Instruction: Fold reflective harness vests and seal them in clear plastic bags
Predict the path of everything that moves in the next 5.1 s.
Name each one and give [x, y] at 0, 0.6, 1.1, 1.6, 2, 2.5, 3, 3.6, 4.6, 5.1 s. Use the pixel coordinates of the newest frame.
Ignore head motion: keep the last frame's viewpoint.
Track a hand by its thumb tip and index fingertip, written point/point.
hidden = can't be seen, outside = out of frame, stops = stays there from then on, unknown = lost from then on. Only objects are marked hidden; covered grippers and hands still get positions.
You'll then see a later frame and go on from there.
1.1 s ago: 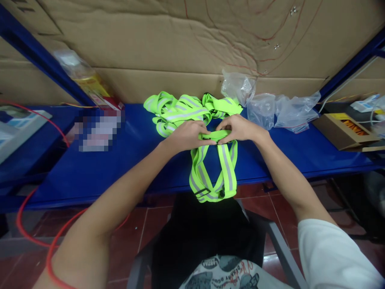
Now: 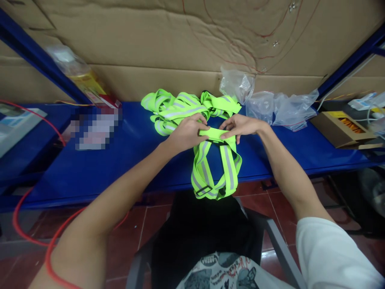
neon green reflective harness vest: [217, 161] [220, 160] [224, 157] [227, 154] [227, 155] [225, 151] [227, 152] [226, 156] [223, 166] [210, 161]
left hand: [207, 137]/[210, 132] [216, 132]/[217, 125] [216, 133]/[213, 121] [215, 136]/[215, 121] [214, 137]/[215, 123] [208, 142]/[220, 133] [211, 146]/[217, 154] [214, 163]/[206, 164] [208, 244]/[211, 249] [177, 228]/[158, 220]
right hand: [221, 142]/[218, 135] [225, 140]/[221, 133] [223, 133]/[218, 126] [220, 131]/[217, 122] [221, 133]/[221, 124] [221, 125]/[221, 114] [223, 127]/[222, 117] stops

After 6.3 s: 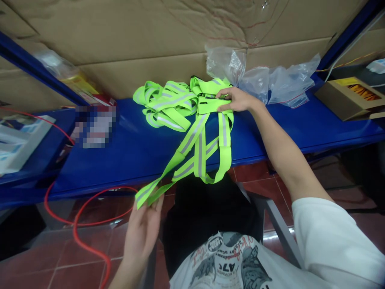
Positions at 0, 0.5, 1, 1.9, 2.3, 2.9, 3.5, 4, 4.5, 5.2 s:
neon green reflective harness vest: [203, 146] [203, 149] [212, 141] [207, 141] [207, 130] [205, 136] [210, 139] [212, 140] [210, 142] [208, 140]
right hand: [216, 113]/[216, 103] [216, 112]/[216, 103] [213, 115]/[210, 104] [207, 108]/[204, 98] [206, 112]/[220, 108] [201, 105]/[203, 94] [210, 117]/[214, 112] [212, 120]/[213, 112] unknown

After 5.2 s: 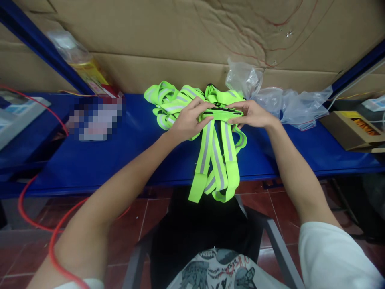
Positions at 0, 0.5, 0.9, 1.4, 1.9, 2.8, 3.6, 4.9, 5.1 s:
neon green reflective harness vest: [218, 150] [221, 153] [222, 153] [220, 151] [221, 149] [216, 142] [213, 135] [214, 123] [214, 119]
left hand: [215, 118]/[215, 108] [215, 125]/[217, 120] [213, 127]/[221, 128] [211, 130]/[216, 115] [210, 125]/[217, 116] [209, 119]/[209, 114] [216, 124]/[215, 108] [214, 104]/[210, 106] [214, 104]/[210, 106]
right hand: [227, 125]/[222, 114] [229, 123]/[222, 114] [231, 129]/[223, 119] [226, 130]/[222, 119] [223, 127]/[221, 119] [231, 114]/[221, 109] [224, 121]/[221, 102] [216, 109]/[221, 97] [217, 108]/[221, 96]

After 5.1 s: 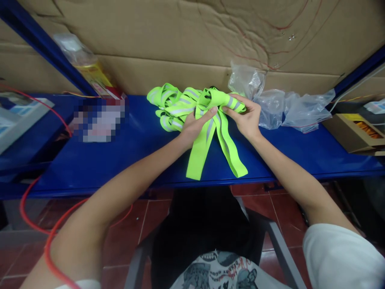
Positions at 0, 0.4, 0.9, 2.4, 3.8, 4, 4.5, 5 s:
neon green reflective harness vest: [217, 120] [216, 125] [220, 123] [225, 129] [227, 127] [226, 127] [227, 133] [227, 133]
left hand: [217, 106]/[212, 108] [217, 108]/[212, 106] [222, 114]/[215, 103] [220, 131]/[214, 113] [223, 129]/[214, 116] [220, 129]/[216, 113] [220, 140]/[221, 129] [216, 138]/[219, 117]
right hand: [220, 110]/[224, 98] [215, 121]/[217, 104] [223, 120]/[223, 102] [223, 136]/[228, 120] [226, 134]/[231, 118] [227, 136]/[229, 118] [235, 141]/[231, 126] [233, 140]/[230, 125]

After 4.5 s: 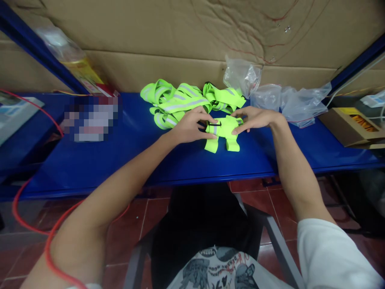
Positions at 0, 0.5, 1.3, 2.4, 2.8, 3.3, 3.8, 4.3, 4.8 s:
neon green reflective harness vest: [223, 129] [223, 129] [223, 132] [221, 113] [210, 107] [204, 113] [202, 120] [202, 119] [204, 122]
clear plastic bag: [242, 75] [242, 75] [242, 75] [242, 75] [242, 75] [242, 75] [243, 70] [243, 64] [204, 80]
left hand: [216, 137]/[217, 125] [212, 135]/[215, 113] [214, 141]/[215, 128] [215, 130]/[212, 99] [216, 115]/[208, 100] [205, 104]/[199, 99] [200, 97]/[191, 114] [201, 98]/[192, 116] [207, 100]/[201, 113]
right hand: [231, 137]/[228, 123] [230, 136]/[226, 121] [225, 139]/[222, 127] [217, 131]/[217, 115] [203, 122]/[212, 97] [199, 122]/[201, 112] unknown

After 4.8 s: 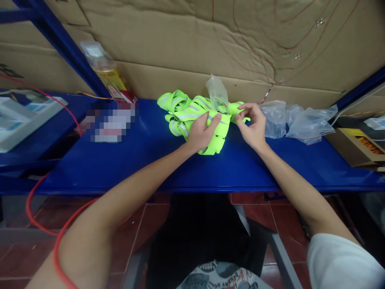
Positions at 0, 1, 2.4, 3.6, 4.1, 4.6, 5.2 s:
neon green reflective harness vest: [216, 132] [216, 126] [229, 120] [231, 118] [221, 114] [225, 115] [224, 113]
clear plastic bag: [220, 95] [219, 96] [246, 95] [236, 105] [221, 101] stops
left hand: [222, 113]/[214, 124] [224, 121]/[206, 107] [230, 141]/[222, 102] [224, 130]/[218, 126] [221, 118]/[215, 116] [230, 131]/[219, 103] [220, 116]/[220, 103]
right hand: [234, 116]/[234, 110] [231, 119]/[231, 122] [228, 120]/[238, 98] [223, 139]/[221, 122] [225, 123]/[238, 96] [234, 114]/[230, 103] [227, 121]/[229, 99]

